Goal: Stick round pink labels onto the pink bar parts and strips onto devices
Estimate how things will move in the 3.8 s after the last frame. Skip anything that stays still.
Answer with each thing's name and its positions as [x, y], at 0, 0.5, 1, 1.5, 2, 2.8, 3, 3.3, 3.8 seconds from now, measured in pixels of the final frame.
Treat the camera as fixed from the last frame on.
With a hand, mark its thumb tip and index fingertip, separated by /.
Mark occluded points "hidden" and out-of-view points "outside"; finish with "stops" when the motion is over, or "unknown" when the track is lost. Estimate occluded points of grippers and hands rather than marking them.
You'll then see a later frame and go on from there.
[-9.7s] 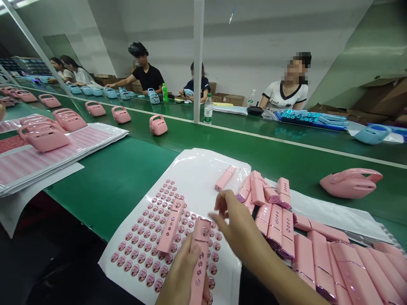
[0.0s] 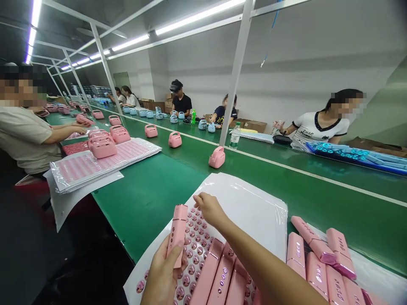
pink bar part: [177, 236] [175, 248] [188, 256] [202, 269] [206, 273] [197, 260] [198, 260] [196, 263] [194, 268]
pink bar part: [313, 240] [313, 240] [313, 240] [313, 240] [313, 240] [309, 231] [296, 220] [185, 271] [161, 262]
left hand: [184, 238]/[183, 234] [180, 245]/[179, 244] [191, 261]/[184, 248] [209, 273]/[196, 257] [211, 276]/[201, 258] [196, 257]/[194, 252] [197, 257]/[197, 253] [187, 240]/[205, 246] [160, 252]/[166, 240]
right hand: [192, 198]/[194, 204] [200, 202]/[201, 199] [209, 217]/[220, 208] [219, 234]/[228, 227] [224, 238]/[231, 234] [299, 223]/[305, 225] [300, 219]/[297, 216] [206, 266]/[199, 253] [195, 202]/[197, 195]

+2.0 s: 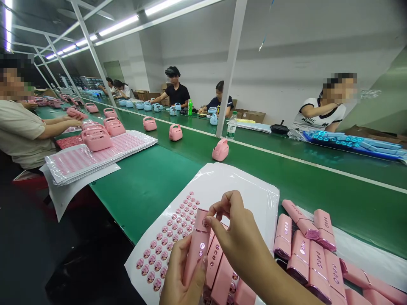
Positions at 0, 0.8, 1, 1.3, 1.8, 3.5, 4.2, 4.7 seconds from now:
pink bar part: [197, 247] [191, 239] [191, 238] [190, 241] [188, 245] [188, 245] [188, 245] hidden
pink bar part: [300, 219] [297, 212] [285, 202] [177, 246] [156, 240] hidden [216, 281] [204, 276]
left hand: [201, 249]/[194, 237] [190, 237]/[189, 233] [190, 236]/[191, 233] [180, 221]/[198, 226] [155, 233]/[161, 222] unknown
right hand: [214, 218]/[220, 213] [288, 205]/[294, 207] [289, 202]/[286, 199] [197, 242]/[191, 232] [191, 189]/[193, 183] [212, 222]/[217, 217] [232, 236]/[237, 234] [238, 228]/[242, 225]

